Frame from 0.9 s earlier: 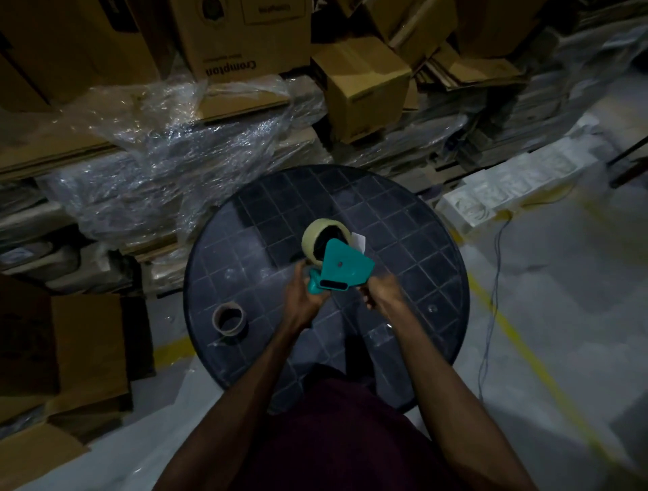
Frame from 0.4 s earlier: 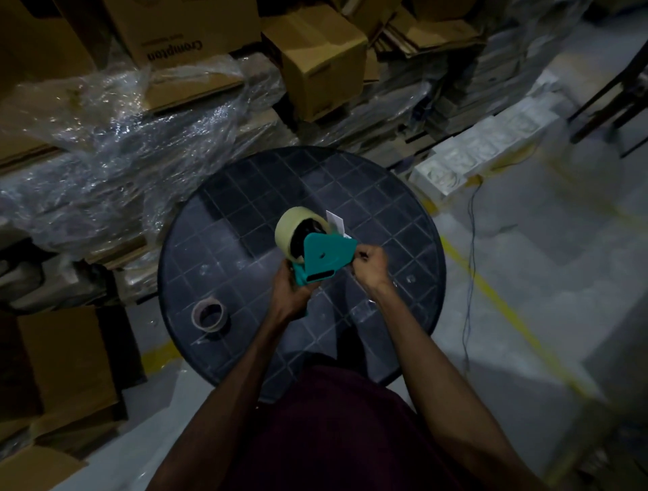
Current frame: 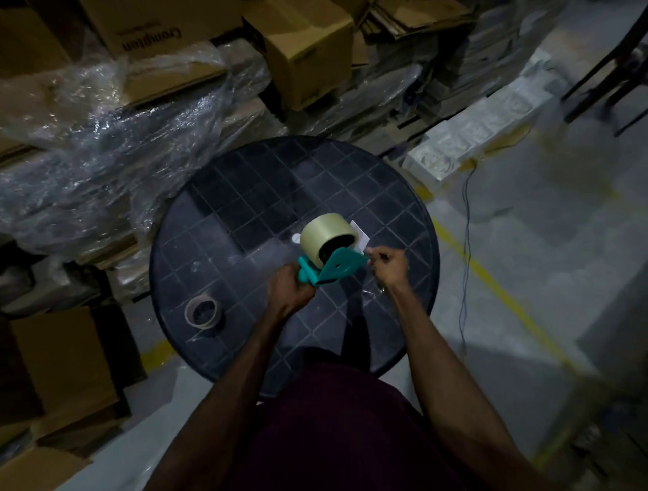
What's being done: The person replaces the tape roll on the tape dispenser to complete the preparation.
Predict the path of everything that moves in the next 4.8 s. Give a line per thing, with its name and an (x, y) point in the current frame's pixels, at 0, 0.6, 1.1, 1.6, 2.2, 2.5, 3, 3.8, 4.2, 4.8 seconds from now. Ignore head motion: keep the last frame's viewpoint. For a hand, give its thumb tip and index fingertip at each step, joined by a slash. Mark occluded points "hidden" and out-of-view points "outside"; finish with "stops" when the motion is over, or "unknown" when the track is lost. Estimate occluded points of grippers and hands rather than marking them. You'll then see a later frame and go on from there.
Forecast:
teal tape dispenser with tape roll: (331, 255) (353, 256) (358, 268) (359, 266) (359, 267) (363, 267) (349, 272) (314, 248) (291, 275) (288, 273)
left hand: (314, 282)/(308, 279) (341, 283)/(338, 277) (348, 289)/(337, 285) (349, 288)/(338, 284) (352, 284)/(340, 281) (352, 281)/(339, 280) (339, 292)/(324, 291) (315, 262)/(313, 271) (307, 285)/(308, 283) (298, 278)/(302, 293)
right hand: (368, 250)/(366, 255) (389, 249)/(387, 261) (383, 260)/(386, 265) (380, 264)/(389, 266) (387, 278)/(381, 266) (387, 291)/(383, 278) (376, 278)/(376, 265) (383, 280)/(373, 264) (346, 312)/(339, 310) (294, 278)/(295, 272)

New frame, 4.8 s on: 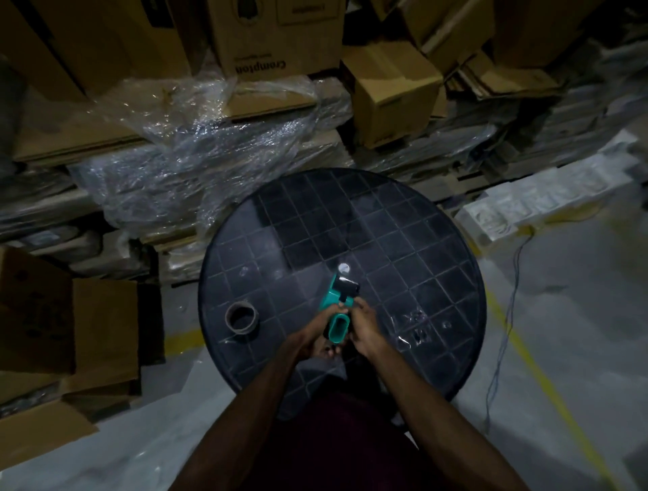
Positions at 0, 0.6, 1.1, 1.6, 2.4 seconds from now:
teal tape dispenser with tape roll: (339, 304) (336, 311) (335, 301) (328, 278) (327, 268)
left hand: (348, 311)/(349, 327) (342, 321)/(346, 321) (335, 317)/(340, 317) (330, 297)/(333, 297) (322, 297)/(325, 296)
right hand: (341, 309)/(343, 304) (334, 315)/(350, 298) (339, 311)/(341, 310) (338, 299)/(337, 290) (336, 305)/(336, 294)

